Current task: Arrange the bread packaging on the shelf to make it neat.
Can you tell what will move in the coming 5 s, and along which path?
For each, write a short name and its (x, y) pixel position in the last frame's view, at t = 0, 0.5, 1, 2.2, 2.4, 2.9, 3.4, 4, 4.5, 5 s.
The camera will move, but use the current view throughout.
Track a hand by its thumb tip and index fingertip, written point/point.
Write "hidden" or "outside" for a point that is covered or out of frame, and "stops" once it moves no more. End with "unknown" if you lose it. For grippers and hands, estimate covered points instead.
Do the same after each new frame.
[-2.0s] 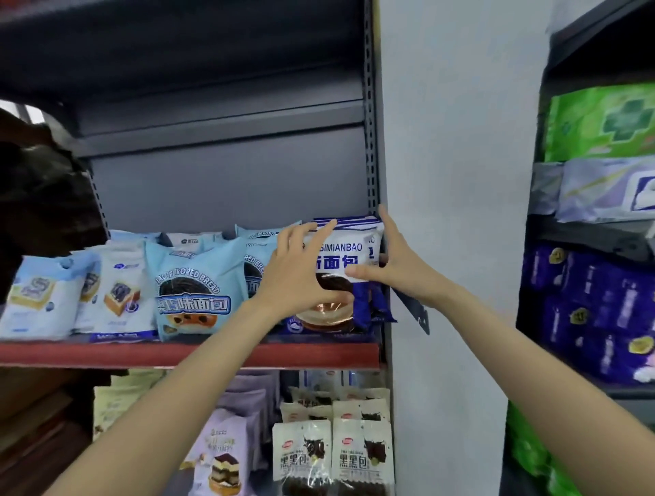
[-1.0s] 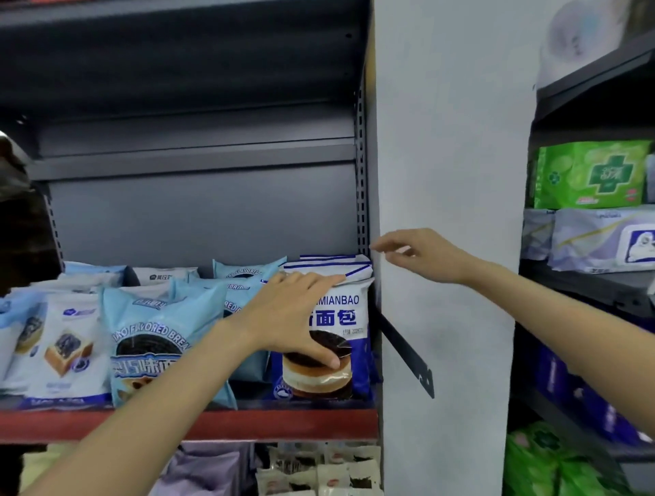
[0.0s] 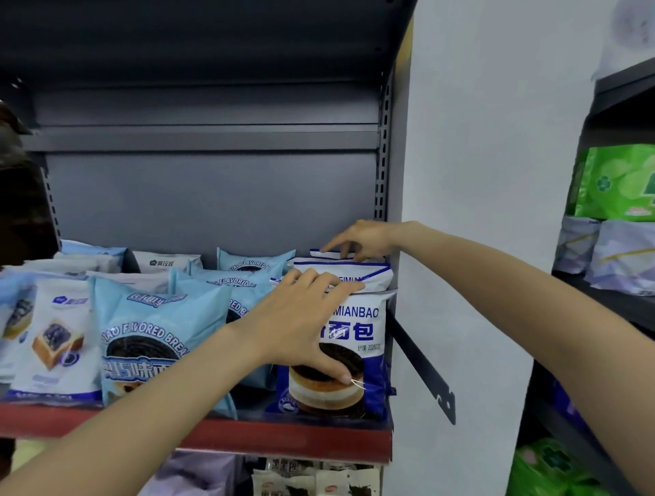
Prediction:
navy and white mousse bread pack: (336, 356) (336, 356) (333, 355) (347, 349) stops
second navy and white mousse bread pack: (358, 277) (366, 278) (373, 282) (343, 291) (344, 288) (348, 289) (325, 282) (300, 274) stops
light blue cookie bread pack: (159, 346) (159, 346) (159, 346) (159, 346) (159, 346) (159, 346) (159, 346) (173, 341) (175, 345) (179, 344)
second light blue cookie bread pack: (237, 302) (237, 302) (237, 302) (237, 302) (237, 302) (237, 302) (237, 302) (237, 302) (256, 330) (254, 332)
left hand: (356, 376)/(363, 275) (355, 378)/(362, 275) (357, 381)/(363, 282) (349, 359)/(297, 292) (343, 371)/(303, 287) (354, 386)/(299, 287) (183, 390)/(199, 351) (176, 361)/(212, 277) (179, 359)/(220, 281) (188, 358)/(220, 284)
right hand: (354, 259)/(323, 251) (370, 258)/(342, 256) (367, 266)/(352, 261) (353, 392)/(411, 298) (341, 401)/(398, 301) (346, 401)/(403, 304) (308, 376)/(292, 361) (246, 264)/(240, 249) (244, 288)/(223, 262) (248, 258)/(247, 246)

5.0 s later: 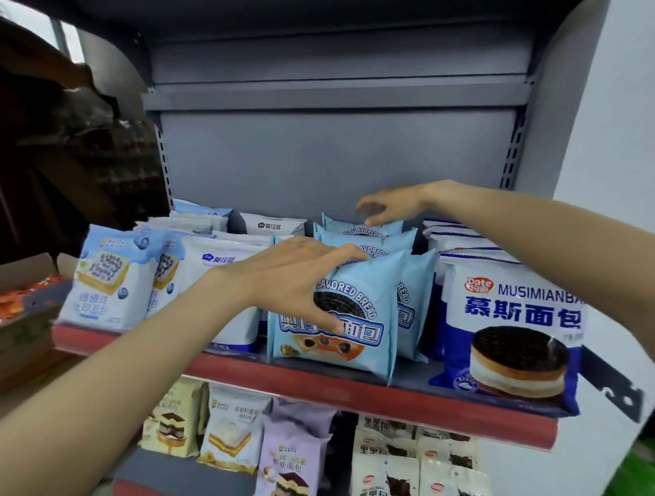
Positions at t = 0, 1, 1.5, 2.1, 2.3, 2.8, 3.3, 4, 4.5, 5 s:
light blue cookie bread pack: (336, 310) (337, 308) (338, 309) (338, 305) (350, 305) (357, 303) (358, 309) (355, 306) (349, 312) (353, 315)
second light blue cookie bread pack: (409, 305) (409, 305) (413, 301) (411, 305) (416, 293) (363, 246) (366, 252) (359, 247) (358, 251) (331, 265)
left hand: (351, 325)/(371, 252) (350, 317)/(372, 249) (349, 317)/(373, 248) (347, 323)/(372, 253) (361, 324)/(381, 251) (382, 300)/(394, 251) (351, 282)/(331, 224) (349, 287)/(326, 238) (332, 289)/(300, 234) (150, 391)/(171, 356)
right hand: (365, 226)/(358, 212) (371, 229)/(361, 220) (374, 248)/(349, 225) (397, 284)/(351, 246) (391, 269)/(350, 243) (409, 247)/(397, 225) (354, 328)/(389, 266) (345, 316)/(388, 264) (355, 327)/(404, 267) (298, 420)/(302, 382)

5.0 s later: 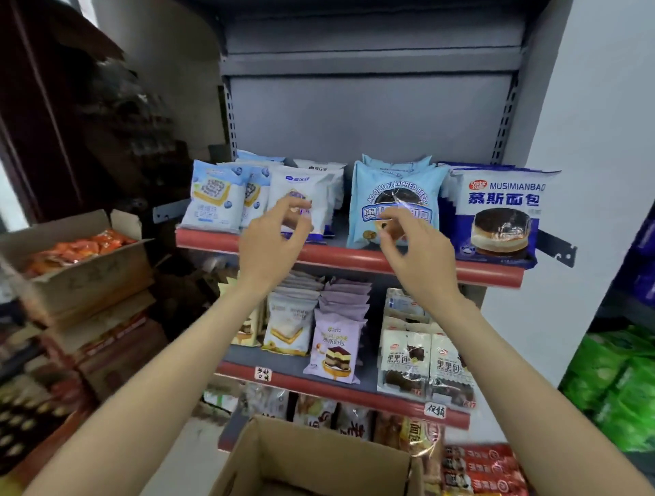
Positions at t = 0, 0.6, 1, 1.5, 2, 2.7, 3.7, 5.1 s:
second light blue cookie bread pack: (378, 180) (356, 192) stops
white Molafei blueberry bread pack: (298, 202) (297, 204) (307, 206) (306, 208) (312, 218) (316, 224) (318, 222) (331, 219)
white and brown Molafei bread pack: (319, 166) (319, 166) (319, 166) (319, 166) (319, 166) (315, 169) (315, 168) (291, 154)
left hand: (306, 211)/(309, 202) (273, 214)/(255, 182) (294, 212)/(273, 168) (293, 203)/(272, 152) (296, 197)/(307, 160) (296, 202)/(307, 178) (298, 204)/(309, 167) (313, 201)/(317, 162)
right hand: (380, 229)/(381, 214) (285, 229)/(307, 182) (287, 222)/(311, 167) (286, 214)/(310, 167) (323, 156)/(317, 151) (325, 178)/(317, 167) (308, 164)/(313, 176) (313, 182)/(303, 156)

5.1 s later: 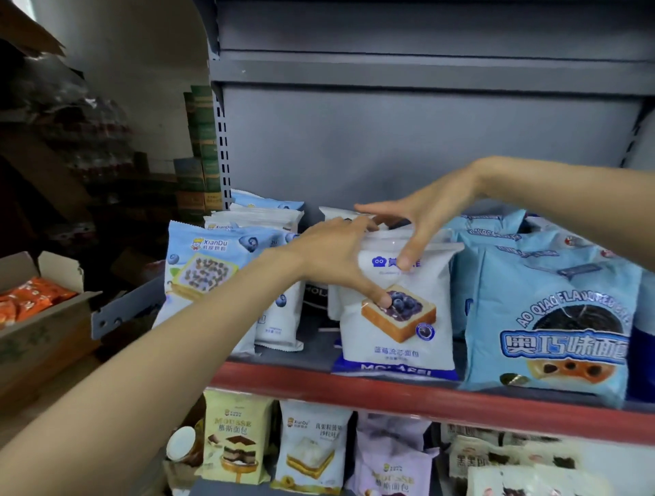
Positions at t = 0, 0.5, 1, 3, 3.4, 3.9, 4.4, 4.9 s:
white Molafei blueberry bread pack: (397, 309) (398, 308) (402, 307) (403, 314) (399, 313) (394, 312) (370, 296) (372, 289)
second white Molafei bread pack: (394, 235) (363, 238) (393, 238) (392, 241) (388, 243) (382, 246) (372, 231) (375, 221)
white and brown Molafei bread pack: (346, 217) (343, 230) (343, 227) (350, 221) (346, 221) (351, 220) (359, 218) (359, 218)
second blue XianDu blueberry toast pack: (279, 307) (279, 307) (268, 294) (279, 300) stops
left hand: (390, 299)/(380, 224) (332, 248)/(327, 210) (311, 257)/(303, 220) (339, 233)/(315, 191) (333, 237)/(336, 207) unknown
right hand: (399, 275)/(355, 215) (400, 297)/(369, 239) (369, 263)/(339, 202) (328, 193)/(321, 209) unknown

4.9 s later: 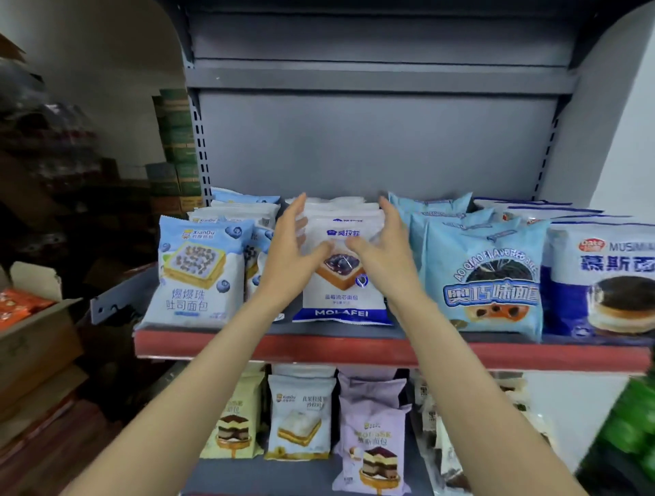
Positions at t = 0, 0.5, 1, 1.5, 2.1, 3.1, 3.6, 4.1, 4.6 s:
white Molafei blueberry bread pack: (343, 266) (341, 268) (336, 268) (335, 271) (333, 272) (332, 277) (335, 269) (340, 265) (341, 272)
second white Molafei bread pack: (343, 207) (340, 213) (335, 211) (337, 213) (339, 217) (334, 221) (338, 216) stops
white and brown Molafei bread pack: (333, 200) (333, 200) (333, 200) (333, 200) (346, 199) (348, 201) (333, 202) stops
left hand: (334, 240)/(305, 194) (328, 276)/(312, 224) (326, 294)/(300, 217) (318, 175)/(306, 159) (346, 193)/(331, 196) (348, 209)/(339, 197) (326, 233)/(315, 182) (327, 268)/(321, 207) (165, 269)/(117, 232)
right hand: (347, 236)/(378, 193) (322, 249)/(373, 223) (321, 244)/(370, 210) (326, 240)/(384, 195) (318, 236)/(373, 192) (317, 260)/(376, 204) (316, 283)/(380, 207) (327, 307)/(350, 233) (248, 284)/(266, 240)

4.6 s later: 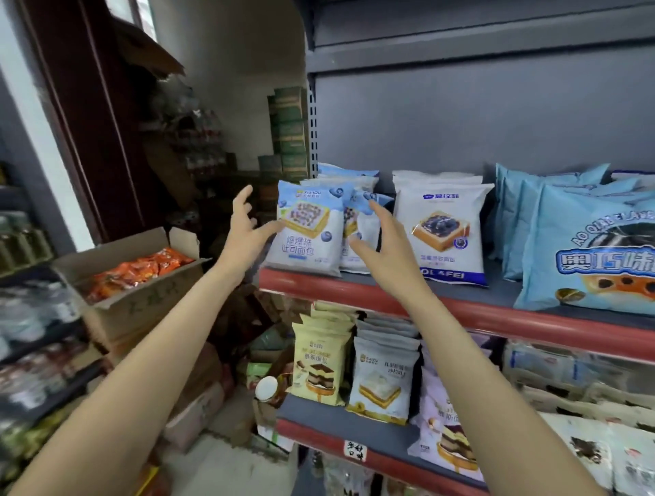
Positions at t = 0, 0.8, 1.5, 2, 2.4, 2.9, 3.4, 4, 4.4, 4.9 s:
blue-topped XianDu bread pack: (348, 171) (348, 171) (348, 171) (334, 170) (340, 176) (348, 171) (340, 166) stops
white XianDu bread pack: (343, 181) (343, 181) (343, 181) (343, 181) (343, 181) (341, 182) (334, 180) (334, 179) (303, 168) (309, 166)
left hand: (285, 219)/(253, 189) (317, 249)/(288, 183) (280, 179)/(276, 162) (304, 163)/(312, 161) (324, 177)/(327, 174) (324, 179)/(326, 175) (310, 173)/(309, 163) (314, 201)/(312, 168) (293, 190)/(317, 181) (306, 209)/(292, 161)
right hand: (351, 233)/(368, 198) (289, 224)/(352, 186) (312, 201)/(359, 163) (346, 164)/(343, 160) (344, 172)/(345, 167) (357, 168)/(353, 166) (353, 168)/(355, 168) (347, 156)/(357, 151) (306, 208)/(317, 194) (313, 213)/(340, 186)

